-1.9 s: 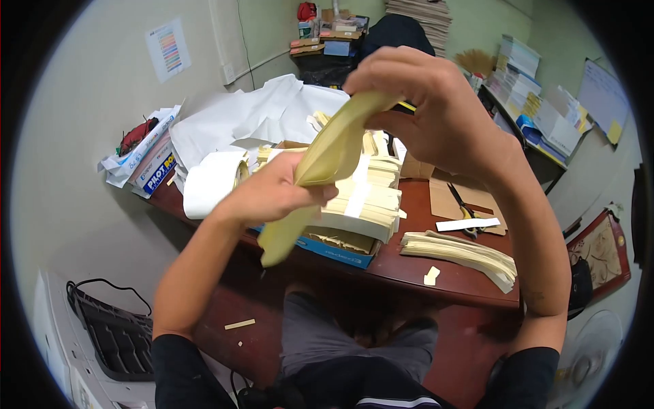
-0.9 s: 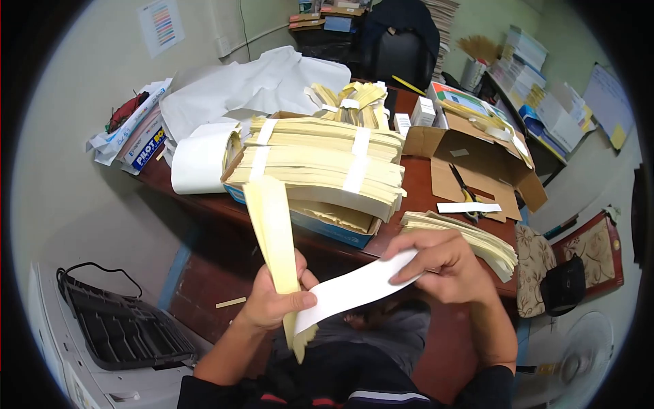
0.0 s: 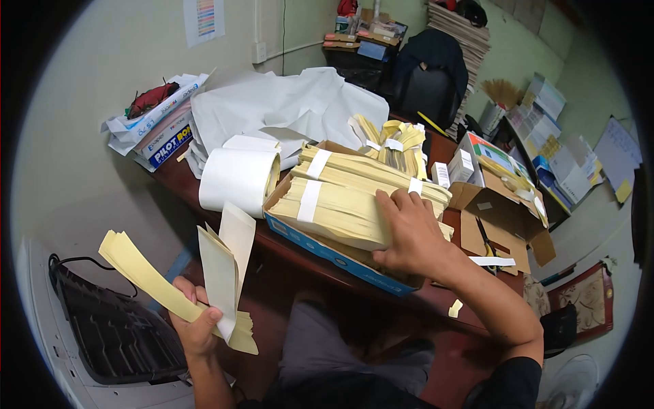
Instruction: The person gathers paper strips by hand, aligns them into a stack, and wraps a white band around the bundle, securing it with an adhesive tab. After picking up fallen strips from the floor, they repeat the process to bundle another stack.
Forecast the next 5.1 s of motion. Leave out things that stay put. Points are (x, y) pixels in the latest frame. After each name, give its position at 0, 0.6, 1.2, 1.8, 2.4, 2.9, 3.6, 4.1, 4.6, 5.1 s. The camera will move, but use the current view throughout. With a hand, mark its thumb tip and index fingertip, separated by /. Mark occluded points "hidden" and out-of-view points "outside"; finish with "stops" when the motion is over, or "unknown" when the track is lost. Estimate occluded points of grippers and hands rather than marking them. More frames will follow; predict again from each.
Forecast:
stack of yellow and white paper strips: (174, 297) (175, 299) (194, 265) (194, 243) (200, 262) (340, 291) (480, 313) (479, 305) (481, 303) (475, 306)
wide white paper strips: (227, 266) (213, 268) (277, 259) (319, 235) (334, 212) (356, 214) stops
large banded bundle of yellow strips: (353, 213) (375, 163) (370, 168) (384, 171) stops
left hand: (218, 311)/(188, 295) (213, 310)/(189, 296) (248, 292)/(223, 278) (241, 255)/(231, 255) (234, 267)/(223, 260) (337, 329)/(329, 313) (471, 315)/(472, 302) (454, 305)/(467, 283) (453, 302)/(466, 287) (456, 302)/(471, 281)
right hand: (380, 250)/(384, 200) (411, 195)/(422, 147) (388, 175)/(400, 132) (399, 202)/(394, 200) (388, 223)/(393, 223) (365, 326)/(348, 290) (497, 330)/(503, 317) (502, 323)/(511, 308) (509, 319)/(516, 309) (504, 323)/(512, 310)

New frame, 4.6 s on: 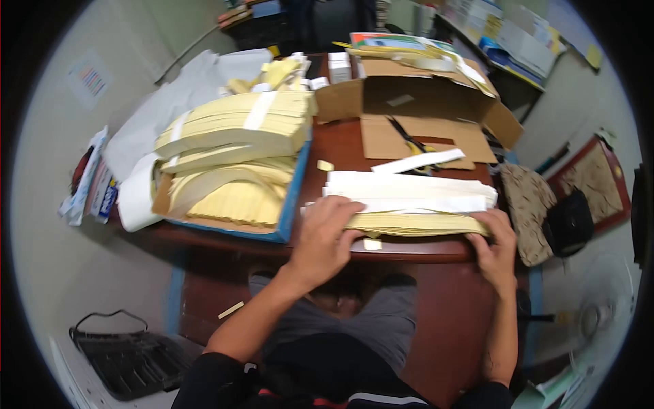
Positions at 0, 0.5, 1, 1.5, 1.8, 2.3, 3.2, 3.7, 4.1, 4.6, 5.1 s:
stack of yellow and white paper strips: (407, 223) (401, 229) (402, 231) (415, 230) (419, 232) (416, 233) (409, 229) (404, 225) (402, 226) (399, 231) (396, 232)
left hand: (357, 232)/(362, 209) (364, 232)/(366, 199) (354, 237)/(361, 215) (350, 237)/(356, 206) (359, 238)/(372, 220) (357, 240)/(367, 221) (380, 245)/(386, 222) (376, 236)/(388, 214) (383, 239)/(388, 214) (384, 242)/(387, 221) (408, 248)/(413, 226)
right hand: (471, 234)/(475, 217) (467, 239)/(471, 220) (469, 243)/(472, 227) (481, 247)/(490, 224) (483, 249)/(485, 231) (479, 251)/(482, 233) (469, 242)/(486, 231) (464, 247)/(468, 216) (453, 248)/(461, 225) (459, 248)/(470, 227) (458, 241)/(472, 224)

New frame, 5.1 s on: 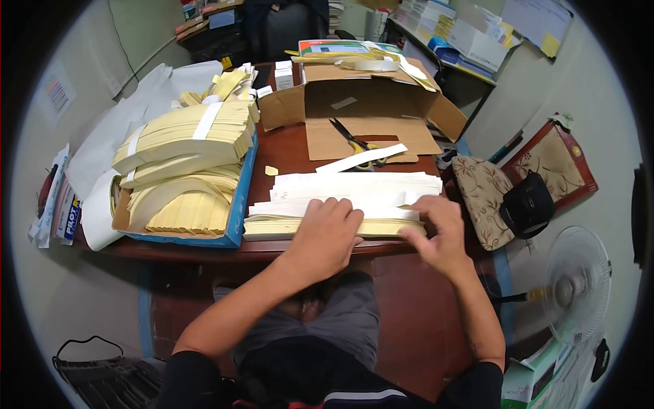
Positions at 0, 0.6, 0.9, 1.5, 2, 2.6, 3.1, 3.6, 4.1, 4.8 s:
stack of yellow and white paper strips: (342, 227) (331, 224) (336, 222) (333, 222) (334, 216) (358, 185) (368, 181) (333, 299) (305, 347) (300, 316)
white paper band with yellow backing: (362, 157) (362, 157) (360, 158) (364, 138) (417, 149) (387, 152) (397, 159) (305, 258) (320, 334) (322, 313)
left hand: (356, 241)/(358, 219) (362, 237)/(366, 216) (366, 236)/(369, 208) (383, 237)/(387, 211) (386, 222)/(381, 209) (389, 188)/(387, 176) (403, 178)/(391, 171) (316, 305)/(337, 302) (320, 357)/(329, 338) (316, 325)/(312, 311)
right hand: (405, 229)/(416, 211) (401, 212)/(415, 201) (393, 155)/(387, 143) (384, 154)/(387, 147) (446, 188)/(439, 191) (411, 199)/(407, 203) (414, 212)/(411, 215) (375, 283)/(373, 281) (338, 317)/(334, 313) (333, 332)/(330, 314)

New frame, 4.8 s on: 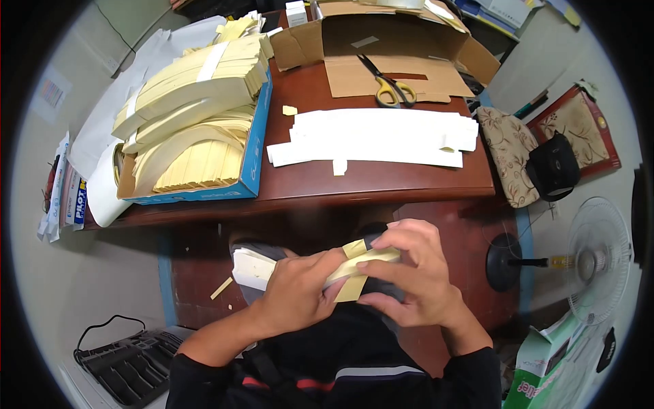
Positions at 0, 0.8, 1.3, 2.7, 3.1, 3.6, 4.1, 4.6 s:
stack of yellow and white paper strips: (329, 272) (329, 269) (324, 278) (312, 278) (312, 264) (312, 258) (318, 259) (319, 270)
white paper band with yellow backing: (354, 268) (359, 260) (360, 270) (364, 290) (363, 295) (363, 295) (364, 300) (352, 286)
left hand: (347, 282)/(343, 266) (357, 283)/(351, 258) (358, 287)/(362, 256) (335, 258)/(352, 255) (330, 248)/(346, 249) (337, 258)/(349, 245) (344, 270)/(355, 247) (346, 278)/(360, 257)
right hand: (368, 290)/(366, 269) (387, 289)/(375, 226) (372, 273)/(363, 262) (372, 269)/(356, 254) (370, 279)/(370, 282) (372, 281)/(377, 286) (373, 283)/(372, 281) (366, 275)/(361, 271)

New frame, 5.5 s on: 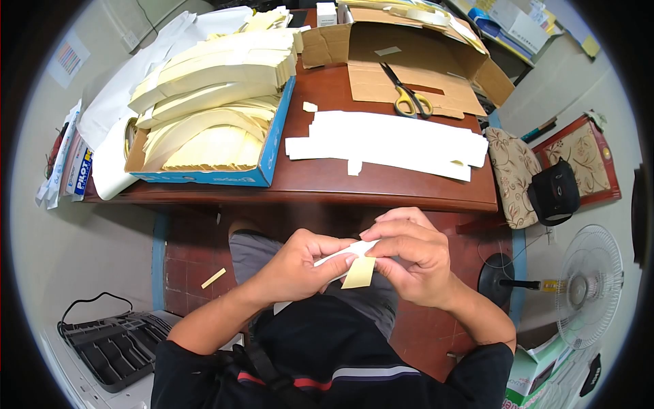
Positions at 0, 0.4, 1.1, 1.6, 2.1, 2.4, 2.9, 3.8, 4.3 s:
stack of yellow and white paper strips: (329, 261) (333, 260) (357, 275) (364, 261) (358, 269) (363, 268) (358, 275) (364, 275) (363, 268)
white paper band with yellow backing: (360, 270) (357, 279) (393, 292) (403, 289) (392, 231) (387, 235) (386, 235) (382, 229) (390, 239)
left hand: (353, 258)/(368, 250) (359, 263)/(370, 241) (363, 295)/(385, 276) (385, 264)/(388, 278) (362, 299)/(364, 220) (364, 293)/(370, 222) (335, 276)/(376, 224) (361, 291)/(359, 208) (368, 304)/(374, 219)
right hand: (373, 260)/(370, 252) (371, 266)/(371, 259) (389, 278)/(393, 269) (408, 280)/(409, 277) (369, 278)/(378, 254) (370, 279)/(375, 265) (371, 276)/(368, 274) (356, 288)/(368, 259) (365, 285)/(367, 271)

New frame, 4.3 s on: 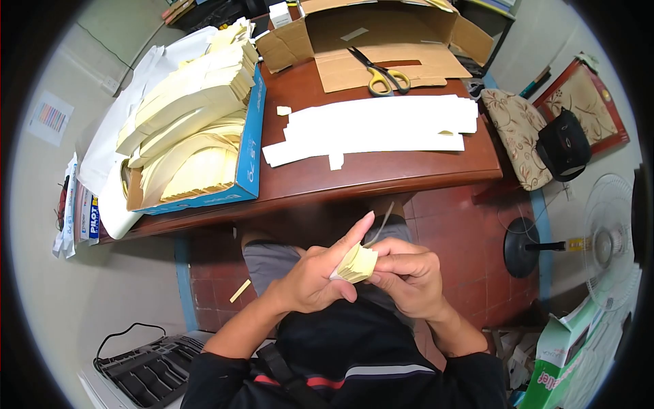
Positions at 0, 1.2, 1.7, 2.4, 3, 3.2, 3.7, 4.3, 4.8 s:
stack of yellow and white paper strips: (354, 265) (346, 242) (368, 176) (374, 162) (368, 168) stops
white paper band with yellow backing: (378, 230) (435, 248) (442, 196) (454, 191) (454, 195) (462, 201) (458, 195) (457, 206) (468, 174)
left hand: (359, 303)/(361, 212) (429, 259)/(409, 242) (413, 185)/(417, 164) (328, 169)/(349, 140) (447, 173)/(455, 148) (444, 169)/(450, 158) (447, 170)/(445, 163) (450, 172)/(450, 164) (446, 179)/(452, 168)
right hand: (361, 282)/(359, 268) (435, 221)/(424, 192) (441, 170)/(438, 143) (452, 165)/(444, 141) (452, 169)/(450, 147) (453, 172)/(449, 145) (470, 193)/(470, 173) (459, 199)/(458, 185) (466, 169)/(460, 162)

